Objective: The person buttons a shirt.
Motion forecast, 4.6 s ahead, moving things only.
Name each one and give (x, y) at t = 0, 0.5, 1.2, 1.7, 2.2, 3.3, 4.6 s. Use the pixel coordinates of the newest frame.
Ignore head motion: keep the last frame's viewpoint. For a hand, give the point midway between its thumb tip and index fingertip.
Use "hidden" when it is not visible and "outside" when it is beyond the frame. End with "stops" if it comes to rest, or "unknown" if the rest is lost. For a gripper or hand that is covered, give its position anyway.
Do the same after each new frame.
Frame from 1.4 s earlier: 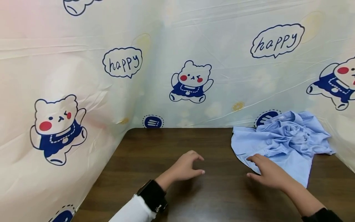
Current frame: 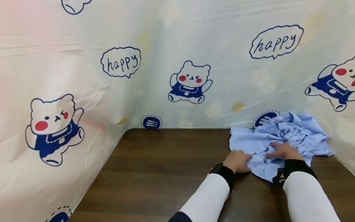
light blue button-up shirt: (280, 143) (276, 146) (265, 150) (259, 152) (248, 155) (214, 160) (204, 167)
left hand: (247, 164) (243, 170) (228, 175) (230, 164) (220, 170) (184, 182) (184, 145)
right hand: (264, 151) (260, 155) (242, 165) (236, 167) (225, 169) (189, 178) (222, 157)

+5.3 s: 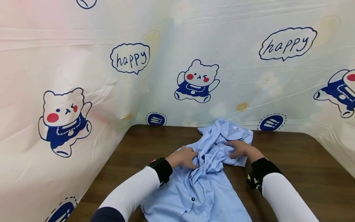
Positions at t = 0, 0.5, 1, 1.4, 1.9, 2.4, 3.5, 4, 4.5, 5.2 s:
light blue button-up shirt: (204, 169) (204, 169) (204, 170) (217, 170) (216, 171) (220, 169) (214, 170) stops
left hand: (194, 162) (190, 159) (181, 164) (178, 158) (176, 158) (198, 137) (171, 145) (172, 160) (170, 161) (166, 170)
right hand: (223, 152) (223, 154) (214, 180) (239, 172) (246, 171) (254, 158) unknown

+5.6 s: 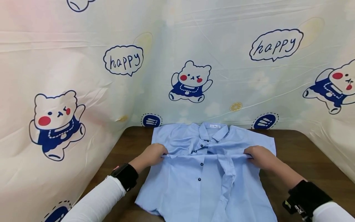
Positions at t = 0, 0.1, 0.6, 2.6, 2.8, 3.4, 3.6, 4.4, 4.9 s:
light blue button-up shirt: (209, 168) (209, 165) (213, 149) (210, 169) (210, 169) (211, 170) (211, 170) (209, 163) (208, 162)
left hand: (159, 156) (158, 148) (157, 154) (157, 156) (166, 143) (198, 144) (198, 145) (197, 138) (194, 147)
right hand: (242, 158) (245, 149) (253, 155) unknown

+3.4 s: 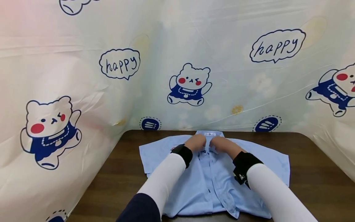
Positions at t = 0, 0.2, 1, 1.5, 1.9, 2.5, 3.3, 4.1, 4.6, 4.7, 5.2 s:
light blue button-up shirt: (211, 175) (211, 175) (209, 168) (208, 166) (207, 168) (207, 170) (207, 171) (207, 170) (206, 171) (207, 174) (208, 178)
left hand: (197, 148) (197, 149) (196, 141) (194, 151) (175, 177) (174, 182) (173, 183) (173, 182) (168, 184) (168, 186) (166, 190)
right hand: (208, 147) (206, 147) (209, 138) (208, 147) (215, 169) (210, 166) (200, 160) (207, 155) (232, 180) (233, 184) (235, 189)

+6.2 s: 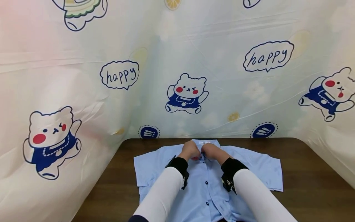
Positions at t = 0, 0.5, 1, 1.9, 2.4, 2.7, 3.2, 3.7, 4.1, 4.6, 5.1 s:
left hand: (193, 157) (194, 157) (197, 153) (198, 154) (198, 157) (198, 155) (198, 153) (177, 162) (176, 160) (194, 161) (194, 166)
right hand: (199, 156) (202, 155) (198, 153) (198, 152) (199, 151) (199, 153) (200, 152) (226, 160) (229, 160) (208, 164) (203, 165)

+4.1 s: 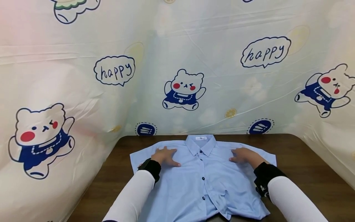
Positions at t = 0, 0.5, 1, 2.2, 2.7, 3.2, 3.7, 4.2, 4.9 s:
left hand: (173, 158) (192, 158) (192, 164) (193, 161) (196, 160) (197, 158) (197, 156) (195, 158) (191, 160)
right hand: (227, 157) (205, 161) (200, 162) (199, 159) (198, 157) (198, 158) (198, 161) (198, 160) (203, 160)

